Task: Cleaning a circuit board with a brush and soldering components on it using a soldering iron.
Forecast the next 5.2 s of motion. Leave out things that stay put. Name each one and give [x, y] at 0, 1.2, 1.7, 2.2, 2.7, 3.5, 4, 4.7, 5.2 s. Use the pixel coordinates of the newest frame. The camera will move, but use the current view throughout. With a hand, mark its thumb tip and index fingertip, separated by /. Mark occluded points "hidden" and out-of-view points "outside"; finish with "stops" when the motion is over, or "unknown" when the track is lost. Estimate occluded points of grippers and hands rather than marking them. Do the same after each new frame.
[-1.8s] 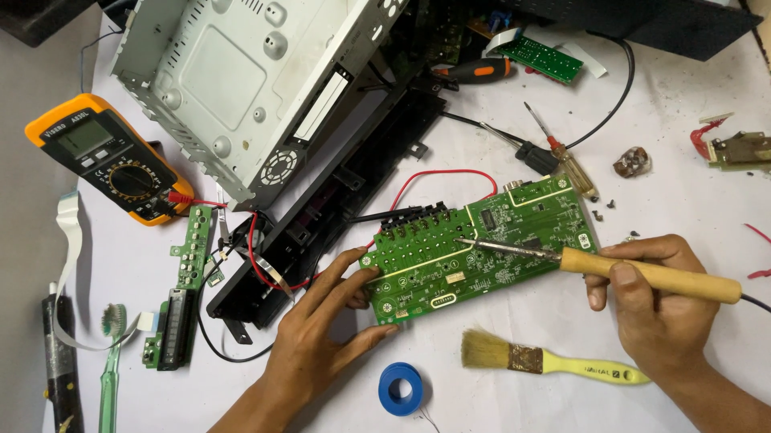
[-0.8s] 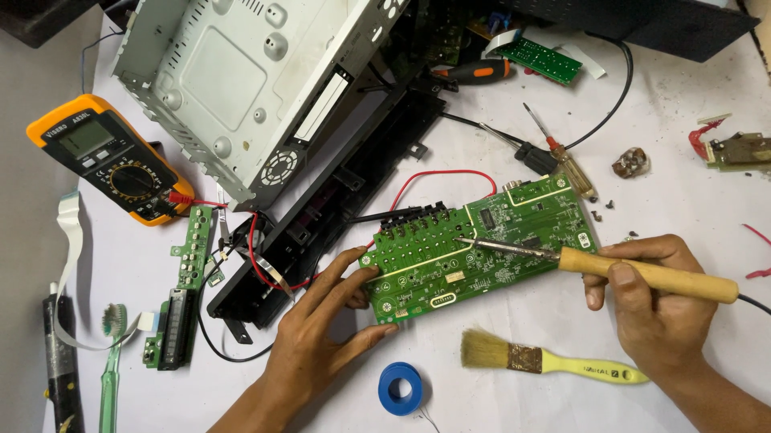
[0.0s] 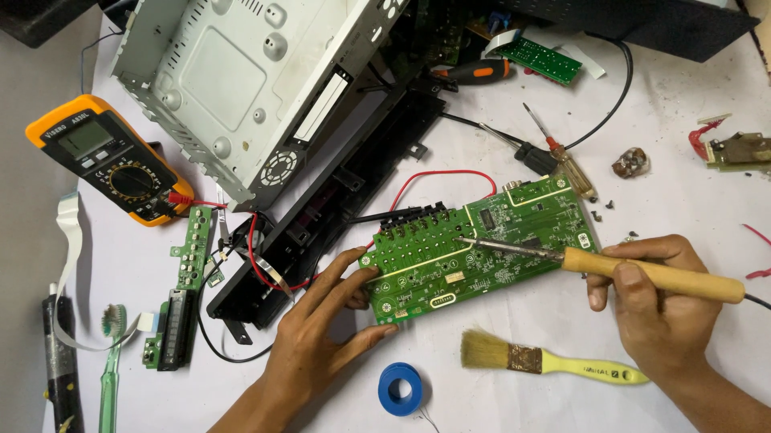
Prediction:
soldering iron with wooden handle: [602, 266] outside outside [761, 204] [743, 217] [602, 259] [600, 259] stops
right hand: [625, 262]/[617, 254] outside outside unknown

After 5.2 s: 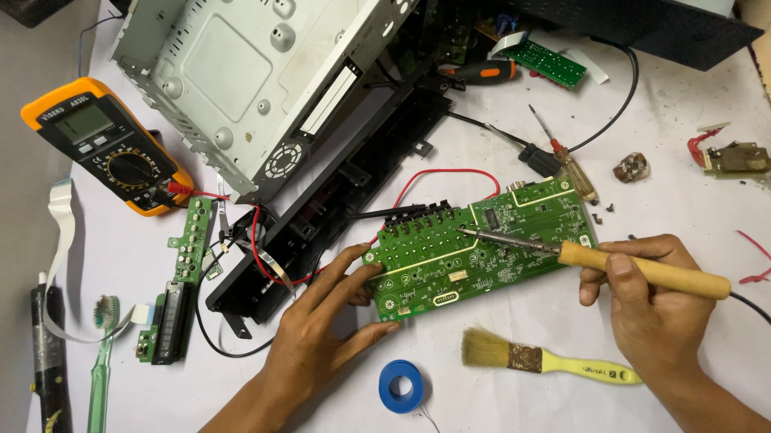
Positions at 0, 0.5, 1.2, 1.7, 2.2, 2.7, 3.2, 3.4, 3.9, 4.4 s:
soldering iron with wooden handle: [596, 260] [597, 260] [596, 260] [596, 260] [613, 258] [596, 260] [595, 264] [600, 266] [610, 264] [603, 258]
right hand: [617, 255]/[611, 255] [618, 255]/[611, 253] [617, 255]/[612, 253] [616, 254]/[610, 254] [641, 256]/[635, 252] [627, 260]/[609, 254] [621, 261]/[611, 256] [625, 264]/[617, 260] [638, 262]/[626, 258] [628, 262]/[622, 252]

